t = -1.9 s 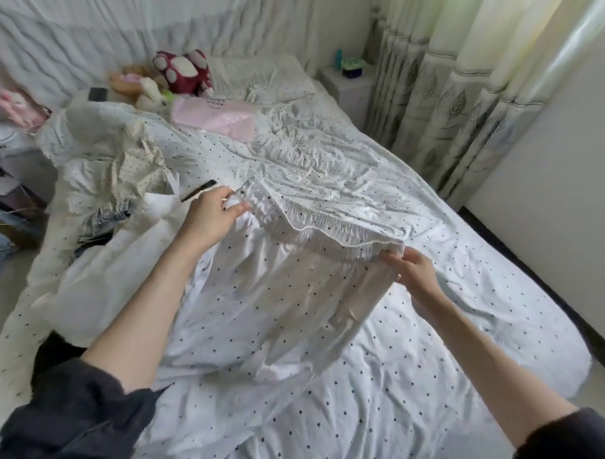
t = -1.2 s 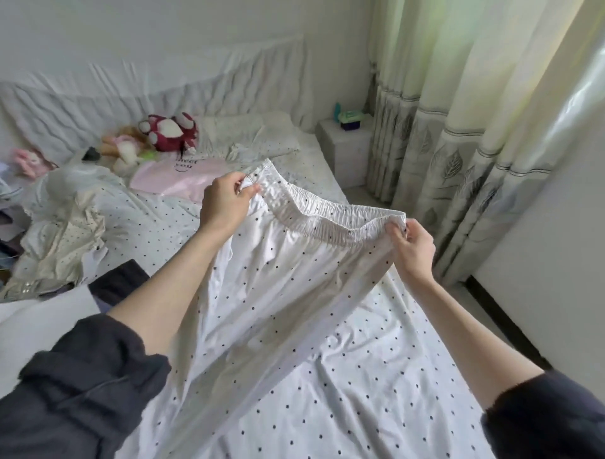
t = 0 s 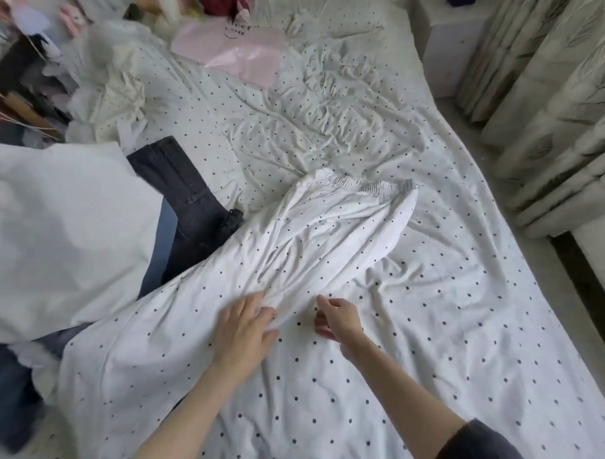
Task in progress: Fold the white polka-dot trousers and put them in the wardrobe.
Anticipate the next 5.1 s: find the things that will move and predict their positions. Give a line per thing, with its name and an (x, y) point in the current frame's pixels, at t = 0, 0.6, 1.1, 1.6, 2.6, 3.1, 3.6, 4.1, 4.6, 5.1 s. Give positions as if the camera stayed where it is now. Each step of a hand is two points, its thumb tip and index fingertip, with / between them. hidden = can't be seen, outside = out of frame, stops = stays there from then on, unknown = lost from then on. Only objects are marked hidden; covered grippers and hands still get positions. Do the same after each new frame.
white polka-dot trousers: (241, 279) (251, 305) (307, 314) (303, 312) (331, 347) (319, 377) (323, 378) (319, 376) (318, 365) (325, 349)
left hand: (274, 348)/(273, 324) (283, 421)/(286, 411) outside outside/(297, 457) outside outside outside outside outside outside
right hand: (318, 301)/(319, 315) (357, 378)/(349, 382) (395, 444)/(395, 458) outside outside outside outside outside outside outside

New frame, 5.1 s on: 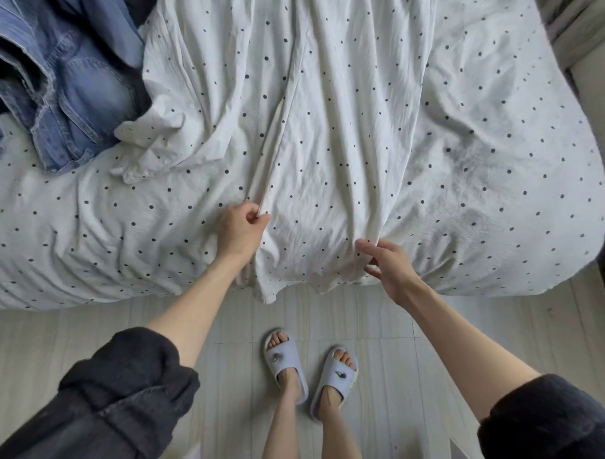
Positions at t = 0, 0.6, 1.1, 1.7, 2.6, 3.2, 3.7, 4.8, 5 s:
white polka-dot trousers: (317, 109) (304, 103) (303, 111) (305, 106) (315, 120) (322, 98) (322, 98) (287, 84) (301, 93)
left hand: (267, 215)/(260, 223) (224, 201)/(224, 203) (224, 200)/(221, 206) (240, 285)/(252, 278) (263, 342)/(266, 340) (289, 393)/(295, 384) (177, 250)/(183, 225) (152, 218)/(143, 206) (172, 181)/(174, 179)
right hand: (356, 245)/(358, 251) (393, 211)/(365, 223) (405, 202)/(390, 212) (388, 279)/(385, 272) (421, 335)/(412, 337) (482, 399)/(480, 384) (341, 234)/(337, 235) (210, 157)/(211, 160) (210, 183)/(211, 187)

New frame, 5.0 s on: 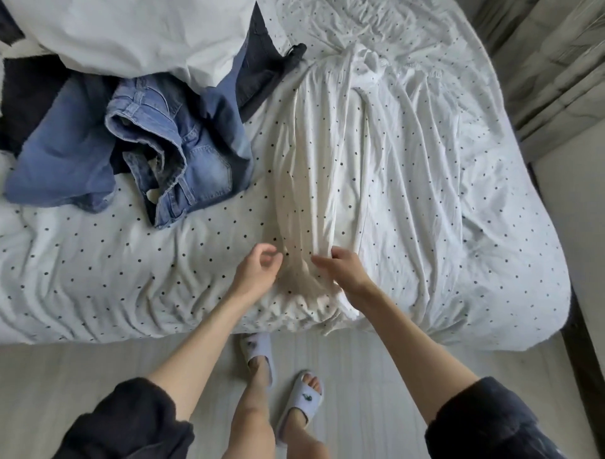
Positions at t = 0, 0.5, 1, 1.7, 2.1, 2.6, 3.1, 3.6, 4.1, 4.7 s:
white polka-dot trousers: (364, 189) (359, 198) (349, 209) (351, 212) (367, 207) (310, 174) (302, 173) (338, 206) (346, 205) (376, 201)
left hand: (278, 252)/(274, 249) (248, 263)/(255, 271) (199, 240)/(204, 255) (207, 279)/(213, 272) (232, 276)/(219, 278) (123, 246)/(115, 260) (133, 256)/(135, 264) (182, 287)/(171, 303) (179, 305)/(168, 324) (363, 333)/(382, 312)
right hand: (313, 259)/(320, 265) (331, 288)/(331, 296) (329, 290)/(331, 314) (319, 300)/(323, 330) (235, 332)/(226, 325) (271, 281)/(265, 283) (264, 277)/(267, 283) (349, 285)/(334, 279) (320, 333)/(322, 326) (388, 273)/(378, 282)

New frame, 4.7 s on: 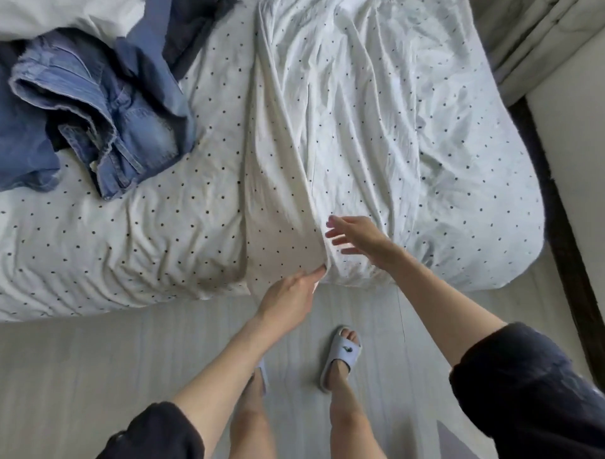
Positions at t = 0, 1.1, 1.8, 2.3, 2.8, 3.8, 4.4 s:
white polka-dot trousers: (326, 147) (362, 163) (359, 124) (355, 83) (363, 33) (368, 69) (367, 72)
left hand: (309, 278)/(329, 256) (377, 307)/(381, 292) (312, 97)/(313, 91) outside outside (335, 15)/(336, 16) (325, 21)/(325, 21)
right hand: (331, 216)/(326, 228) (415, 215)/(411, 223) (380, 85)/(375, 92) (350, 11)/(350, 3) outside (408, 23)/(404, 36) (416, 26)/(409, 39)

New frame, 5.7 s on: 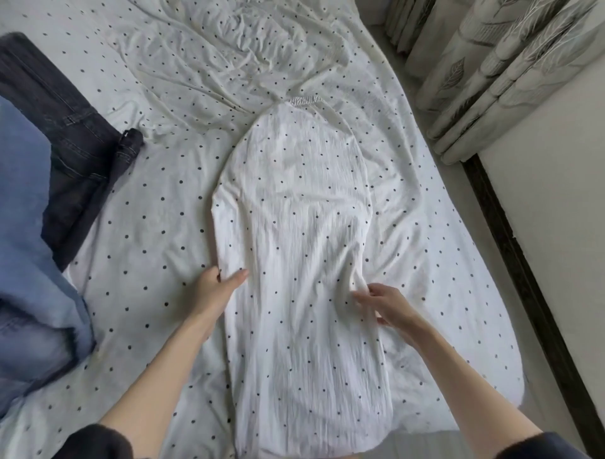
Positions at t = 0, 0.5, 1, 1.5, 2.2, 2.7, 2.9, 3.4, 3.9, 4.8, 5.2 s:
white polka-dot trousers: (301, 284) (305, 312) (303, 318) (306, 342) (309, 387) (312, 403) (310, 385) (309, 331) (312, 339) (302, 246) (299, 237)
left hand: (247, 268)/(241, 271) (255, 403)/(254, 398) outside outside/(262, 453) outside outside (234, 458)/(245, 458) (255, 455)/(252, 443) outside (237, 316)/(228, 314) (253, 346)/(249, 344)
right hand: (350, 294)/(351, 301) (377, 375)/(388, 389) (369, 446)/(365, 445) (359, 446)/(360, 445) outside outside outside (379, 437)/(376, 427) outside (383, 310)/(385, 311) (367, 316)/(368, 329)

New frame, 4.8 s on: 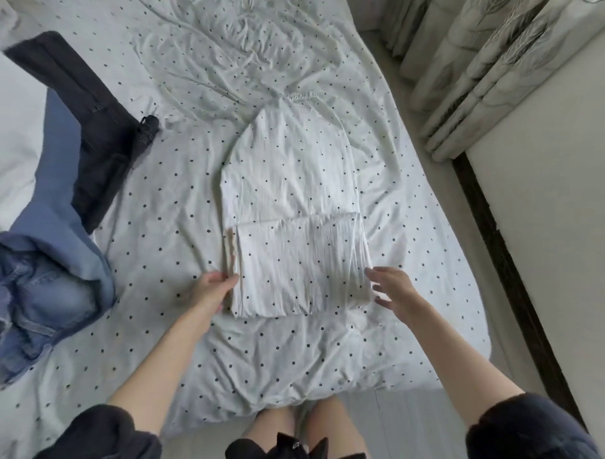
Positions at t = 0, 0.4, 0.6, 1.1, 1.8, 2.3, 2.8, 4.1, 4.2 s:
white polka-dot trousers: (295, 218) (293, 211) (295, 212) (310, 225) (297, 172) (299, 173) (321, 236) (305, 186) (304, 186)
left hand: (239, 275)/(231, 275) (251, 302)/(248, 301) (254, 306)/(253, 305) (255, 319)/(255, 320) (238, 223)/(238, 220) (261, 218)/(247, 223) (265, 294)/(265, 291) (303, 185)/(300, 165) (303, 186)/(299, 166)
right hand: (363, 272)/(366, 276) (350, 279)/(351, 290) (358, 292)/(360, 296) (389, 306)/(396, 305) (363, 204)/(371, 211) (355, 210)/(362, 213) (392, 288)/(397, 286) (318, 181)/(316, 160) (318, 181)/(315, 161)

